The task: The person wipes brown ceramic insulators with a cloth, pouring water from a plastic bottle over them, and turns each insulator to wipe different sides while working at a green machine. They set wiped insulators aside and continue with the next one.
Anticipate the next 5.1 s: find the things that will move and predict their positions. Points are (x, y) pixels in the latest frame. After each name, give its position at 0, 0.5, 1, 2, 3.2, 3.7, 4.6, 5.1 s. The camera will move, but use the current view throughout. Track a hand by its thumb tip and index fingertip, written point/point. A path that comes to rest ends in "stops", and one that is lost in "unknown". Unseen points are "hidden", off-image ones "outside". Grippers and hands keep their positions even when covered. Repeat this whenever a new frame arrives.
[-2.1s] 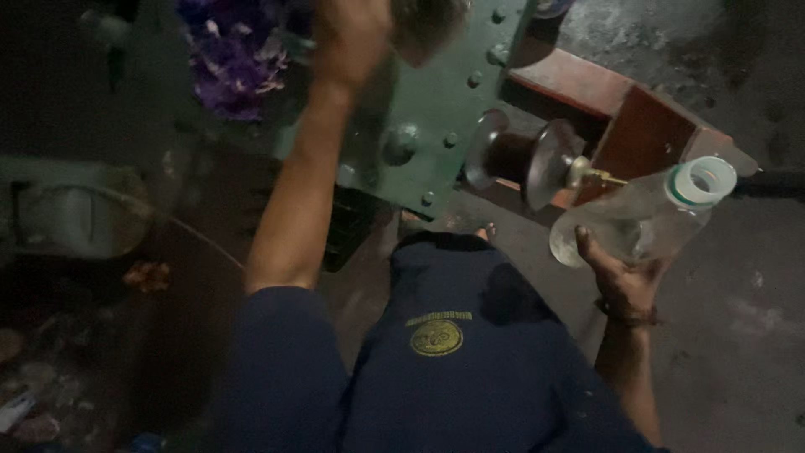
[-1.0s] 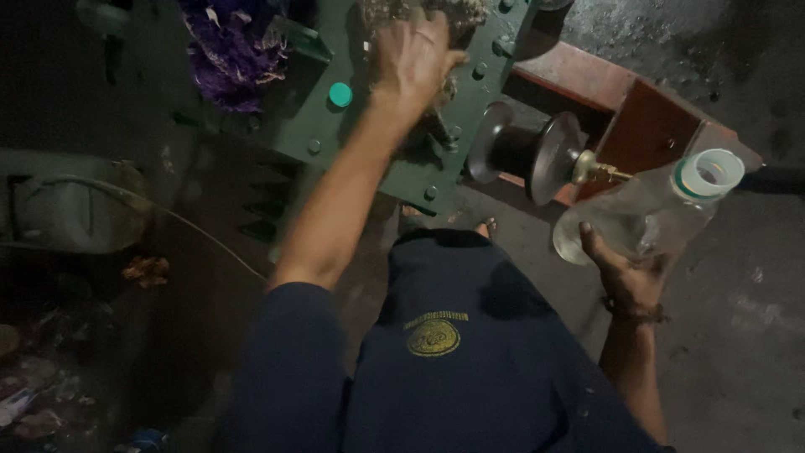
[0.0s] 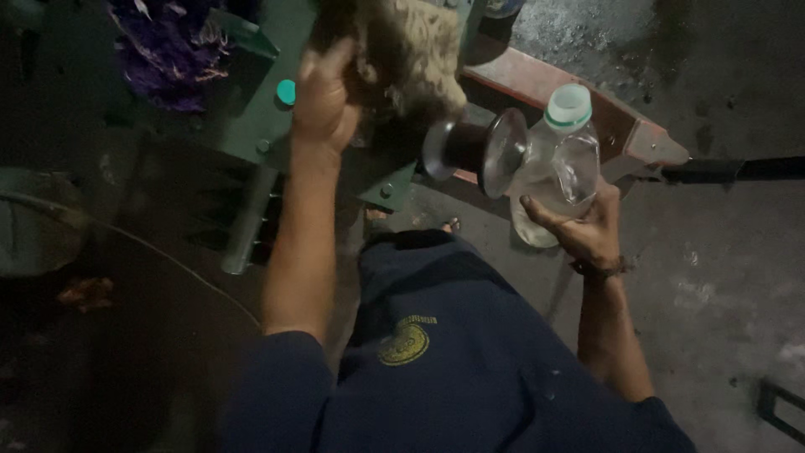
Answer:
clear plastic bottle: (557, 170) (532, 190) (525, 196) (547, 219) (512, 204) (471, 318) (481, 309) (506, 302)
stained beige cloth: (405, 57) (390, 67) (390, 67) (396, 90) (455, 176) (459, 273) (413, 277) (412, 267)
left hand: (327, 34)/(339, 8) (551, 165)/(566, 124) (512, 166)/(519, 131) (423, 71)/(423, 52) (406, 167)/(435, 141) (427, 296)/(416, 259) (410, 302)/(415, 262) (420, 288)/(426, 283)
right hand: (532, 204)/(544, 177) (503, 225)/(529, 165) (557, 212)/(522, 196) (514, 241)/(535, 214) (510, 260)/(506, 226) (471, 313)/(477, 279) (473, 338)/(503, 315) (492, 335)/(524, 290)

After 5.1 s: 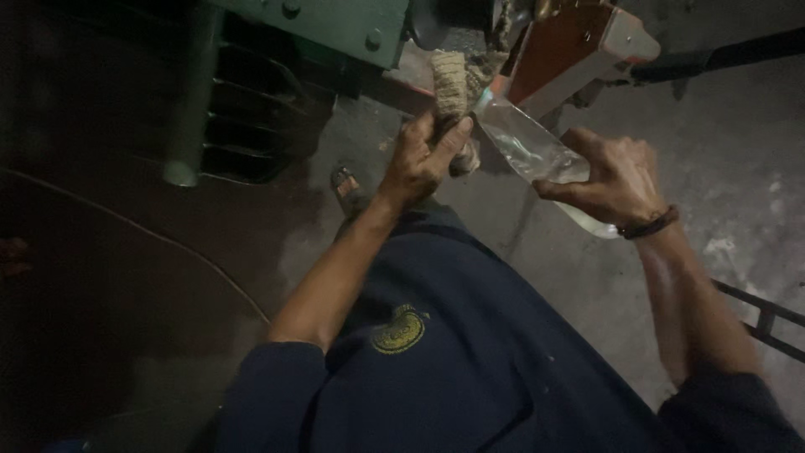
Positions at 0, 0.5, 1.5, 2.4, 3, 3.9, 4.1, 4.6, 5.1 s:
clear plastic bottle: (541, 157) (551, 55) (559, 3) outside outside outside outside outside outside
stained beige cloth: (458, 94) (421, 5) outside outside outside (236, 73) (259, 57) outside outside
left hand: (465, 125)/(467, 124) (417, 48)/(417, 17) outside outside outside outside outside outside outside
right hand: (529, 193)/(557, 145) (555, 106)/(576, 17) (561, 70)/(575, 11) (679, 2)/outside outside outside outside outside (490, 24)/outside

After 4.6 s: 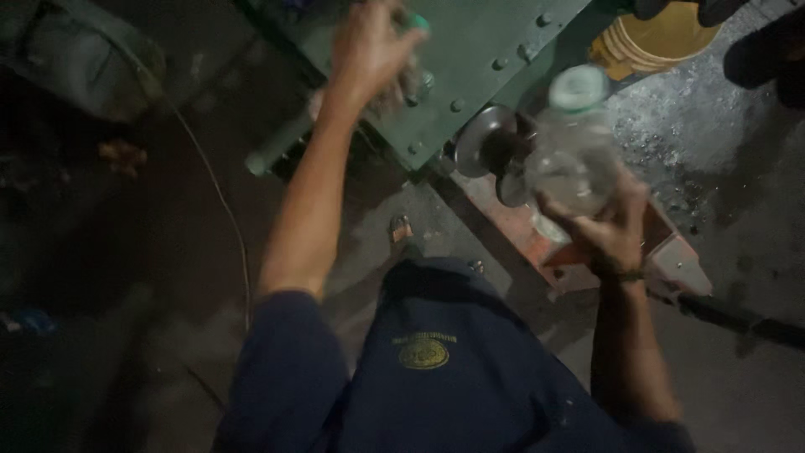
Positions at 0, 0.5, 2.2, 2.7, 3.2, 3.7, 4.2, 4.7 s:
clear plastic bottle: (572, 157) (529, 165) outside outside hidden hidden hidden hidden
stained beige cloth: (384, 94) (435, 163) (321, 201) (373, 200) (546, 169) (500, 128) (481, 155) (509, 157)
green bottle cap: (418, 24) (491, 92) hidden hidden hidden hidden hidden hidden
left hand: (426, 42)/(412, 25) (489, 108)/(483, 86) (316, 166)/(326, 137) (378, 212)/(373, 171) (542, 194)/(564, 157) (557, 207)/(554, 196) (511, 176)/(531, 158) (533, 205)/(569, 158)
right hand: (541, 200)/(567, 159) (515, 201)/(550, 154) outside outside (780, 204)/outside (736, 231)/(755, 220) (723, 266)/(740, 265) (674, 251)/(697, 248)

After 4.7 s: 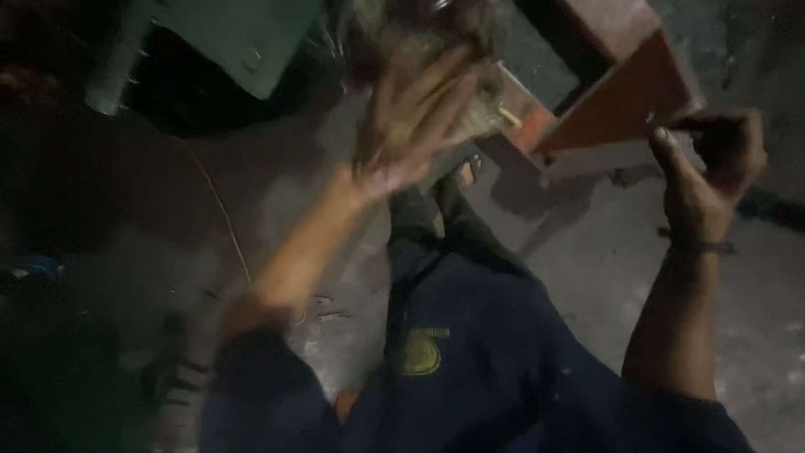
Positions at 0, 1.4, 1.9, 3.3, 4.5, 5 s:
stained beige cloth: (421, 44) (405, 2) (421, 8) (451, 4) (410, 90) (398, 37)
left hand: (469, 111)/(504, 37) (413, 44)/(414, 10) (411, 38)/outside (423, 129)/(470, 81) (439, 79)/(413, 29) (403, 85)/(369, 47)
right hand: (670, 141)/(701, 135) (648, 148)/(671, 148) (674, 124)/(706, 102) (630, 149)/(656, 141) (646, 126)/(645, 140) (620, 99)/(622, 115)

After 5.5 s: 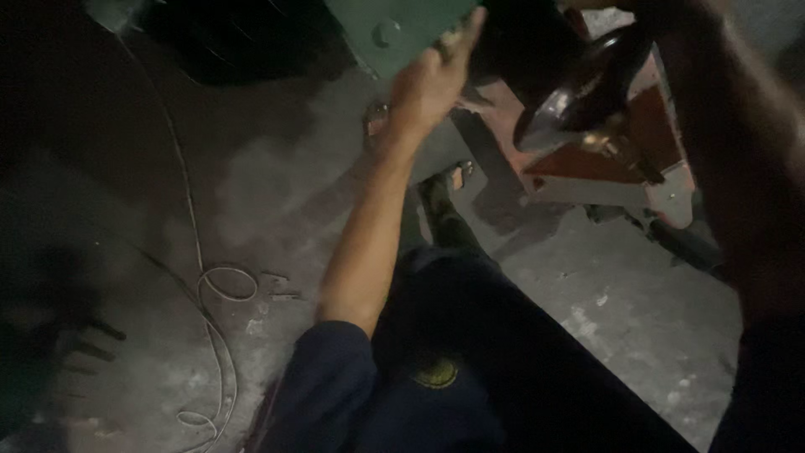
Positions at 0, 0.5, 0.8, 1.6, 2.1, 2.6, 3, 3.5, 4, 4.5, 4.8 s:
stained beige cloth: (450, 45) (479, 59) (546, 46) (576, 182) (385, 76) (407, 70) (441, 88) (420, 138) (376, 178) (543, 68) (577, 73)
left hand: (467, 42)/(457, 45) (505, 74)/(499, 44) (540, 99)/(529, 30) (647, 193)/(566, 172) (439, 151)/(470, 138) (428, 155)/(441, 143) (450, 165)/(484, 169) (515, 46)/(553, 5) (505, 51)/outside (521, 60)/(538, 18) (529, 70)/(547, 31)

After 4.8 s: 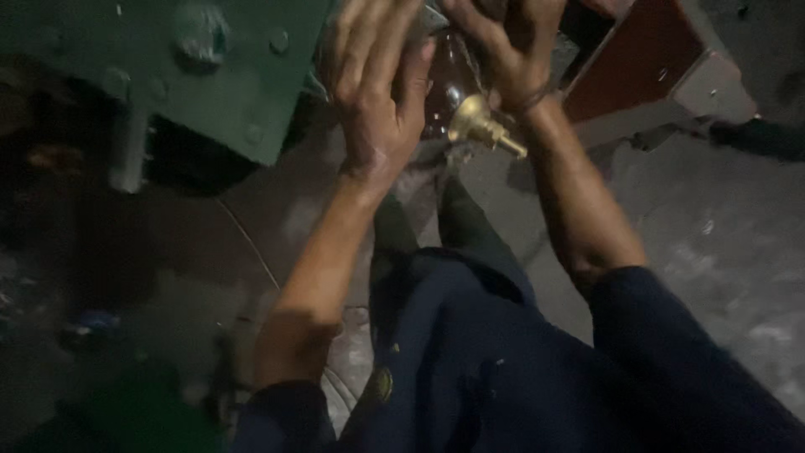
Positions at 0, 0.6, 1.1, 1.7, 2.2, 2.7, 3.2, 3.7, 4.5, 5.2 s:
stained beige cloth: (497, 25) (433, 134) (478, 134) (459, 171) (358, 202) (420, 165) (435, 139) (423, 198) (443, 106) (411, 199)
left hand: (414, 61)/(408, 19) (443, 130)/(453, 113) (446, 146)/(483, 108) (462, 144)/(497, 109) (394, 203)/(389, 177) (443, 80)/(445, 53) (448, 117)/(449, 88) (438, 203)/(452, 175) (407, 149)/(397, 148) (410, 159)/(409, 151)
right hand: (487, 42)/(497, 18) (521, 165)/(512, 171) (573, 149)/(585, 150) (537, 193)/(557, 200) (402, 196)/(402, 172) (455, 165)/(438, 193) (460, 178)/(449, 201) (450, 199)/(457, 181) (455, 64)/(483, 89) (444, 162)/(463, 154)

